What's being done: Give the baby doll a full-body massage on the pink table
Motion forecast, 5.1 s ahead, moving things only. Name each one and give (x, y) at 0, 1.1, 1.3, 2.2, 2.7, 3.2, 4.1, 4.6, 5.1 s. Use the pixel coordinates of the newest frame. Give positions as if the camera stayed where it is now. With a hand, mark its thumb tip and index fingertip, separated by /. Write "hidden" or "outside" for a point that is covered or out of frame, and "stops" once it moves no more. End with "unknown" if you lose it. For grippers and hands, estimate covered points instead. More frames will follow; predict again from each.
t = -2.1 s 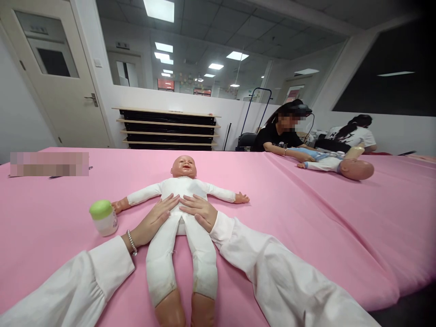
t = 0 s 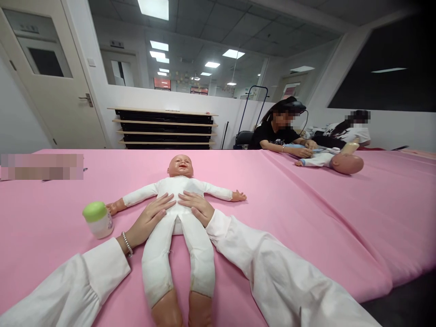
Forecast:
left hand: (167, 211)/(176, 202) (168, 209)/(173, 195) (163, 203)/(165, 194) (174, 194)/(180, 189) (169, 193)/(176, 188) (171, 204)/(183, 200) (175, 200)/(181, 195) (175, 199)/(180, 190) (175, 199)/(180, 190)
right hand: (191, 209)/(177, 203) (187, 206)/(176, 200) (191, 200)/(185, 191) (194, 200)/(191, 183) (187, 211)/(177, 204) (190, 200)/(183, 190) (190, 200)/(181, 192) (186, 209)/(178, 203) (199, 190)/(195, 184)

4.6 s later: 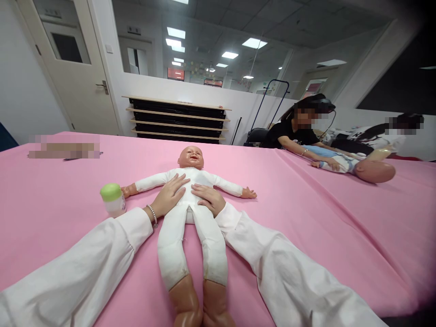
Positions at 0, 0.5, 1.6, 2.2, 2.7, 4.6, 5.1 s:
left hand: (185, 189)/(190, 181) (185, 189)/(190, 181) (184, 188)/(189, 181) (184, 188)/(190, 181) (184, 188)/(189, 181) (174, 181)/(178, 172) (158, 177)/(157, 173)
right hand: (195, 200)/(188, 193) (208, 183)/(205, 177) (214, 184)/(211, 173) (217, 183)/(222, 177) (207, 187)/(203, 177) unknown

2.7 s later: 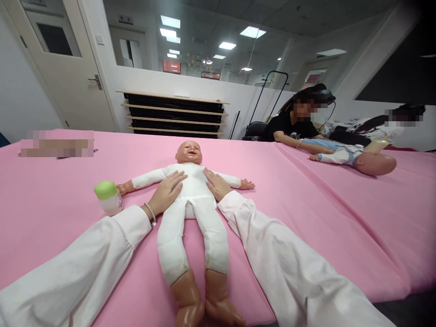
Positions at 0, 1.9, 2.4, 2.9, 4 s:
left hand: (182, 184)/(187, 177) (172, 177)/(176, 167) (156, 174)/(154, 170) (179, 186)/(187, 177) (179, 183)/(186, 174)

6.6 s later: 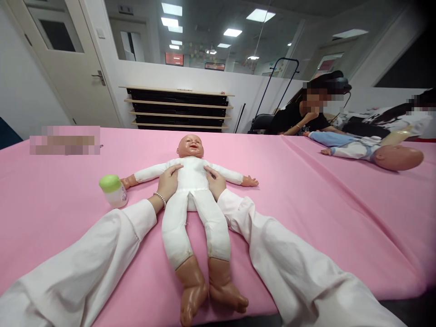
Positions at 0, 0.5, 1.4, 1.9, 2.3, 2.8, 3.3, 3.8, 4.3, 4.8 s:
baby doll with white cloth body: (191, 191) (186, 193) (187, 194) (190, 193) (193, 191) (191, 194) (191, 195) (193, 195) (193, 194) (192, 181)
left hand: (178, 171)/(184, 167) (175, 176)/(183, 168) (174, 175)/(184, 168) (178, 175)/(186, 168) (195, 215)/(197, 190) (204, 261)/(225, 240) (208, 284)/(227, 272) (183, 230)/(192, 211) (174, 183)/(179, 182) (169, 163)/(172, 161)
right hand: (206, 173)/(202, 167) (196, 194)/(187, 182) (189, 226)/(178, 204) (201, 221)/(188, 204) (203, 216)/(191, 198) unknown

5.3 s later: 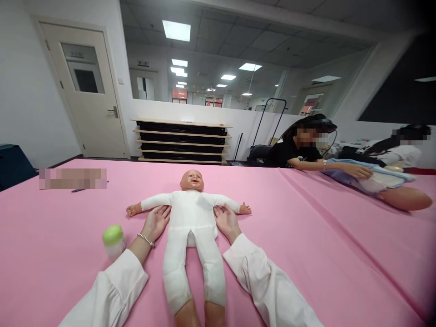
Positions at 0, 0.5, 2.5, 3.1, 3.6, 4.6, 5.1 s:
left hand: (164, 207)/(166, 202) (165, 209)/(164, 204) (172, 190)/(164, 180) (176, 189)/(172, 182) (173, 192)/(163, 180) (161, 234)/(172, 219) (162, 234)/(172, 218)
right hand: (222, 204)/(222, 203) (223, 205)/(223, 204) (215, 181)/(219, 174) (207, 185)/(206, 180) (215, 192)/(226, 181) unknown

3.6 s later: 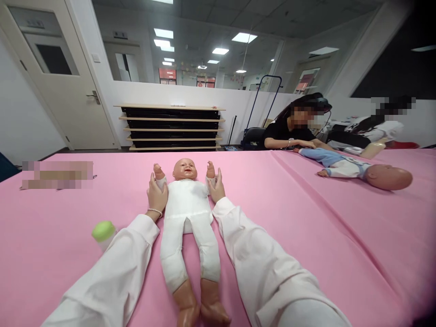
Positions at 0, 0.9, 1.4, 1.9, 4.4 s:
left hand: (166, 183)/(153, 172) (156, 224)/(166, 209) (157, 224)/(166, 209) (160, 205)/(150, 189) (161, 219)/(166, 203)

